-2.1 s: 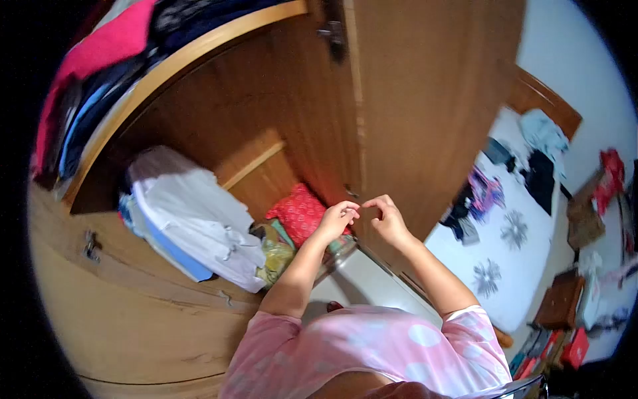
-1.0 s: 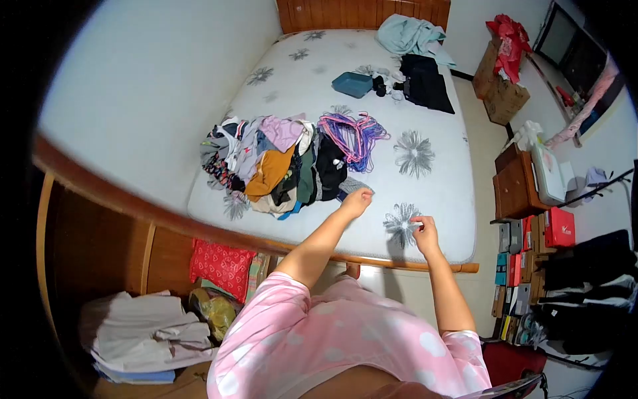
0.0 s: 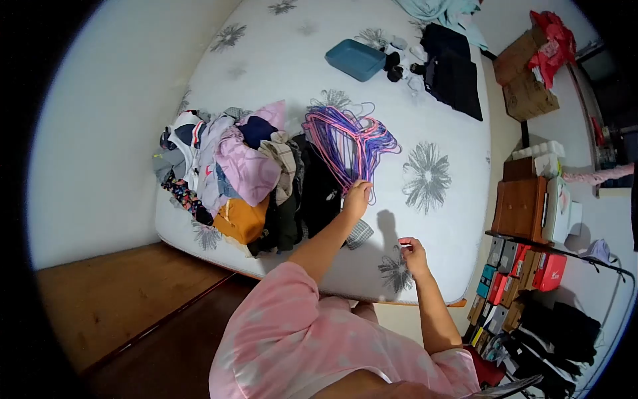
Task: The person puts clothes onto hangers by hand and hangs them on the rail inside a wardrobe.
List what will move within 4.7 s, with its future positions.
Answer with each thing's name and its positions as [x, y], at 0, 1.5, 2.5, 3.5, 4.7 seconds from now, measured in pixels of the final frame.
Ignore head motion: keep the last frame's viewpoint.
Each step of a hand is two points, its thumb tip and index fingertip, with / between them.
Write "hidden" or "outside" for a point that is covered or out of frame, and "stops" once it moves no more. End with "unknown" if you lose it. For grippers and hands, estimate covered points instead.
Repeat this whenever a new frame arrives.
blue denim jeans: [226, 187] [222, 169] [444, 330] [473, 351] [480, 357]
purple hanger: [361, 160] [388, 239] [463, 320] [524, 323] [531, 326]
left hand: [368, 189]/[370, 185] [248, 174]/[236, 168] [457, 321]/[458, 309] [461, 328]/[462, 318] [491, 335]/[492, 322]
right hand: [403, 250]/[400, 243] [413, 223]/[405, 220] [454, 315]/[455, 305] [516, 327]/[518, 315] [542, 325]/[543, 315]

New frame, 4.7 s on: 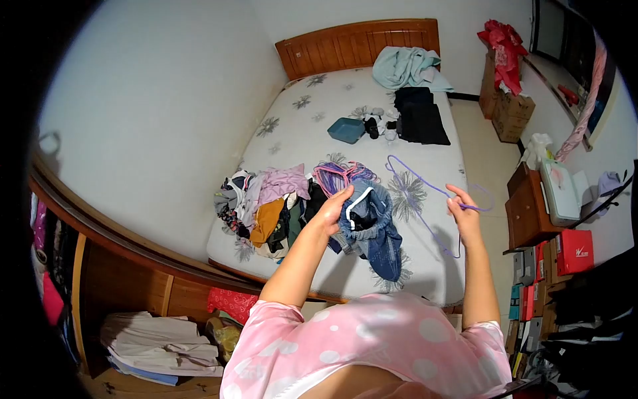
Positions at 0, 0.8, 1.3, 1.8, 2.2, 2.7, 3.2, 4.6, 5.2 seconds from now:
blue denim jeans: [373, 227] [369, 219] [373, 206] [385, 228] [381, 231] [382, 213] [364, 216] [366, 216] [368, 220]
purple hanger: [435, 203] [404, 217] [410, 216] [407, 210] [415, 199] [390, 169] [362, 161] [344, 182] [370, 171]
left hand: [353, 185]/[365, 189] [366, 197]/[367, 190] [390, 210]/[398, 193] [385, 205]/[378, 194] [402, 199]/[394, 185] [372, 173]/[367, 168] [337, 156]/[338, 157] [330, 181]/[328, 175] [321, 183]/[321, 180]
right hand: [449, 198]/[445, 191] [426, 224]/[422, 220] [413, 213]/[409, 209] [420, 207]/[422, 204] [406, 184]/[412, 178] [388, 192]/[386, 180] [381, 234]/[389, 224] [408, 202]/[410, 187] [415, 182]/[417, 174]

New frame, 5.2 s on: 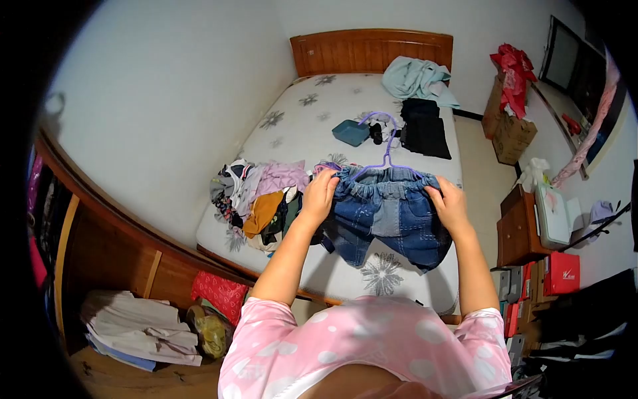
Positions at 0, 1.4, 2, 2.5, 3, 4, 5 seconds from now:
blue denim jeans: [385, 217] [423, 250] [417, 243] [415, 245] [408, 235] stops
purple hanger: [387, 172] [466, 219] [425, 215] stops
pink hanger: hidden [336, 182] [336, 182] [336, 182] [336, 182] [348, 172] [319, 207]
left hand: [337, 178]/[337, 174] [366, 262]/[369, 262] [369, 262]/[370, 261] [367, 250]/[369, 249] [333, 215]/[335, 214] [316, 201]/[317, 202] [279, 191]/[274, 186]
right hand: [429, 187]/[431, 180] [484, 243]/[481, 245] [447, 221]/[451, 226] [440, 232]/[444, 226] [374, 210]/[374, 210] [371, 181]/[370, 183] [335, 191]/[332, 197]

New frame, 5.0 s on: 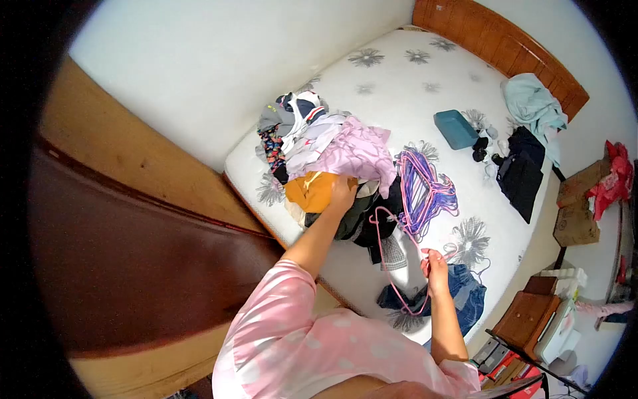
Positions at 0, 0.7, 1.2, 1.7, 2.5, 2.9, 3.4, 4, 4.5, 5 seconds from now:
lilac patterned pants: [354, 153] [352, 158] [357, 199] [389, 255] [429, 308] [431, 321] [445, 340] [432, 335] [442, 332] [452, 329]
pink hanger: [404, 259] [415, 269] [397, 289] [421, 285] [488, 340] [490, 321] [496, 347] [511, 357] [494, 350] [531, 351]
left hand: [355, 186]/[350, 175] [354, 170]/[354, 172] [347, 251]/[354, 251] [376, 279]/[369, 264] [419, 303]/[427, 301] [403, 324]/[406, 305] [447, 311]/[449, 300] [468, 351]/[477, 343] [464, 357]/[472, 348] [444, 329]/[441, 323]
right hand: [432, 251]/[423, 252] [438, 264]/[429, 263] [419, 264]/[401, 264] [416, 279]/[415, 269] [483, 343]/[487, 339] [477, 336]/[480, 332] [481, 377]/[482, 375] [501, 363]/[504, 358] [498, 353]/[499, 350] [530, 362]/[531, 359]

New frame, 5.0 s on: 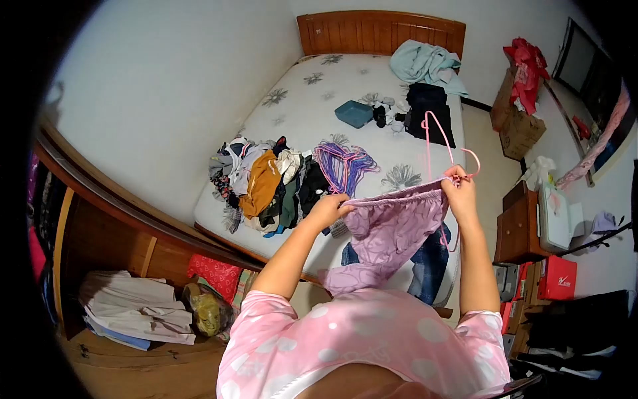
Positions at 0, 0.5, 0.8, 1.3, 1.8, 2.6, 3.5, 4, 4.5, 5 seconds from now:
lilac patterned pants: [389, 229] [390, 222] [371, 235] [372, 231] [377, 245] [373, 243] [361, 221] [353, 224] [384, 232] [375, 237]
pink hanger: [442, 175] [458, 173] [450, 199] [413, 219] [394, 222] [403, 223] [377, 178] [363, 179] [364, 202] [358, 199]
left hand: [352, 209]/[348, 208] [344, 180]/[344, 177] [348, 182]/[351, 184] [343, 166]/[350, 165] [384, 199]/[383, 192] [377, 211]/[373, 201] [347, 173]/[349, 167] [324, 180]/[327, 176] [340, 201]/[342, 195] [340, 199]/[342, 195]
right hand: [445, 180]/[446, 179] [459, 183]/[461, 184] [455, 204]/[452, 194] [440, 228]/[437, 219] [409, 226]/[405, 218] [404, 214]/[411, 200] [411, 206]/[405, 205] [392, 227]/[391, 216] [453, 202]/[445, 181] [427, 197]/[420, 185]

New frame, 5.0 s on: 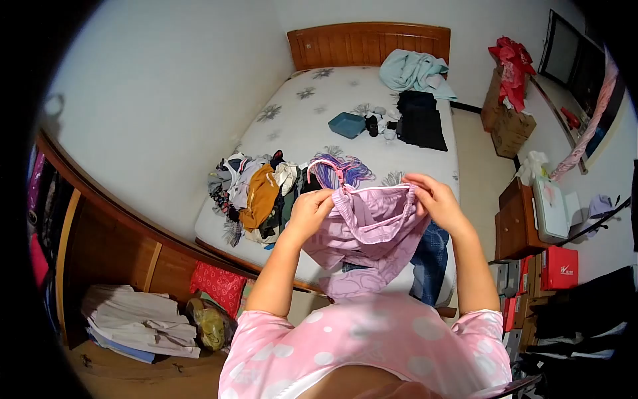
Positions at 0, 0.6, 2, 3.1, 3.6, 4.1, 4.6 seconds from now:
lilac patterned pants: [369, 231] [372, 223] [369, 231] [422, 256] [415, 248] [409, 247] [404, 248]
pink hanger: [351, 198] [383, 174] [370, 185] [484, 224] [434, 214] [423, 218] [423, 210]
left hand: [334, 198]/[336, 195] [316, 191]/[316, 186] [310, 192]/[307, 193] [369, 277]/[369, 277] [380, 268]/[381, 272] [374, 264]/[375, 267] [357, 235]/[358, 235]
right hand: [415, 191]/[408, 181] [440, 175]/[441, 175] [429, 196]/[430, 188] [499, 263]/[493, 267] [461, 227]/[461, 233] [444, 224]/[446, 226] [428, 217]/[431, 214]

